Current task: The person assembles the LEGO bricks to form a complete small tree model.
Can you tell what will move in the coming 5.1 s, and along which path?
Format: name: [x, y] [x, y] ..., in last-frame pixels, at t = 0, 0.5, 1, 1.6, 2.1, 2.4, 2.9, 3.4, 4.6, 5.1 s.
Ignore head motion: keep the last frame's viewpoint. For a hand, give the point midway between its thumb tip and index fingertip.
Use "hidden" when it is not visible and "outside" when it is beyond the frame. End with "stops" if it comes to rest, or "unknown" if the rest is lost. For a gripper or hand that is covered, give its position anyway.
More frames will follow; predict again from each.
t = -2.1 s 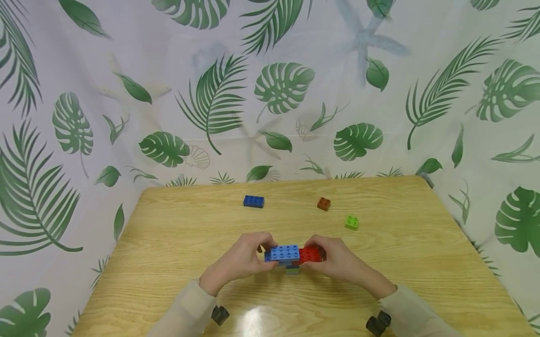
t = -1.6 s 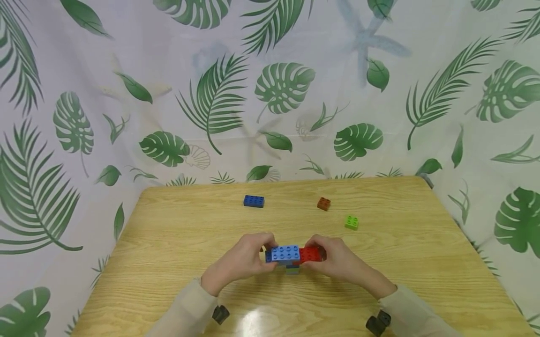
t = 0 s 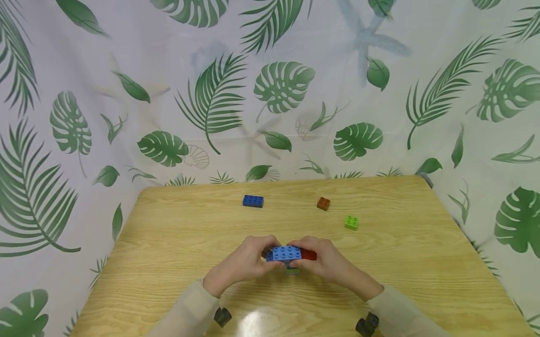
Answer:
lime green square brick: [351, 222] [351, 222] [351, 222] [351, 222] [351, 222] [353, 221] [352, 221] [352, 222] [332, 223] [316, 235]
right hand: [296, 248] [295, 248] [296, 248] [296, 243] [341, 216] [352, 215] [352, 216] [352, 217] [333, 218] [319, 231]

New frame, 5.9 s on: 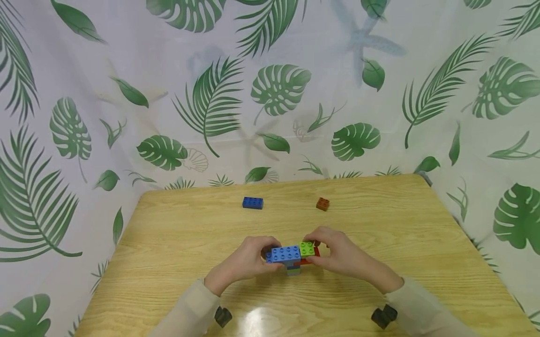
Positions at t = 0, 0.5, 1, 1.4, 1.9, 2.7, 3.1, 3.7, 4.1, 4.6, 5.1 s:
left hand: [291, 251] [291, 251] [290, 253] [290, 252] [290, 252] [278, 223] [258, 206] [255, 199] [261, 197] [263, 202] [264, 206]

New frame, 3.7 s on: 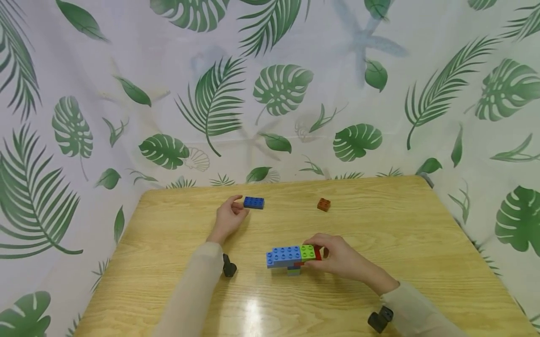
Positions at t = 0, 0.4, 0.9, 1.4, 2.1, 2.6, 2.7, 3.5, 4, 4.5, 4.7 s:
dark blue rectangular brick: [254, 202] [255, 202] [258, 203] [259, 207] [271, 216] [281, 226] [283, 229] [293, 245] stops
left hand: [256, 199] [262, 197] [264, 202] [265, 206] [275, 215] [283, 225] [285, 227] [294, 241] stops

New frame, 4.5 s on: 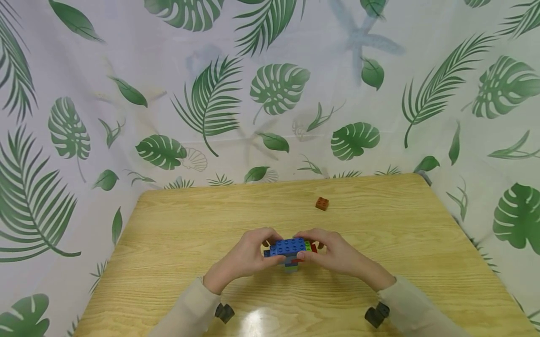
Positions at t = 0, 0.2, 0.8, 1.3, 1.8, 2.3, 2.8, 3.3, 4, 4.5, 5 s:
brown square brick: [321, 203] [321, 203] [321, 203] [321, 203] [321, 203] [321, 203] [322, 203] [323, 203] [321, 204] [305, 206] [299, 219]
right hand: [303, 239] [303, 239] [303, 240] [303, 240] [303, 240] [305, 233] [324, 202] [328, 200] [327, 201] [313, 204] [306, 218]

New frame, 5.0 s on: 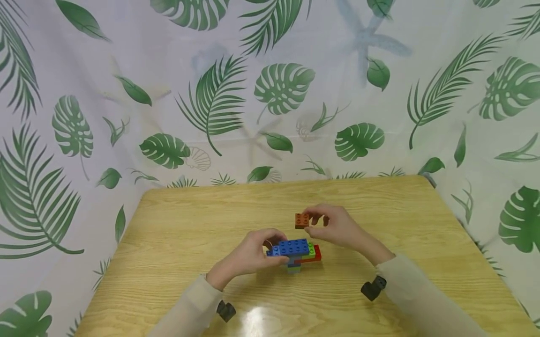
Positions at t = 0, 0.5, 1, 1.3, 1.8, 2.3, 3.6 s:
multicolored LEGO tree model: [294, 256] [293, 257] [294, 258] [294, 258] [293, 257] [294, 257] [286, 232]
lime green square brick: [311, 251] [309, 255] [310, 245] [311, 246] [310, 246] [310, 246] [298, 224]
dark blue rectangular brick: [294, 247] [292, 248] [292, 249] [292, 250] [293, 249] [293, 249] [286, 216]
brown square brick: [302, 220] [295, 235] [293, 242] [294, 243] [294, 243] [294, 243] [284, 208]
left hand: [295, 244] [294, 243] [295, 243] [295, 244] [295, 243] [294, 243] [283, 217]
right hand: [309, 218] [303, 232] [302, 237] [302, 238] [303, 238] [303, 239] [300, 218]

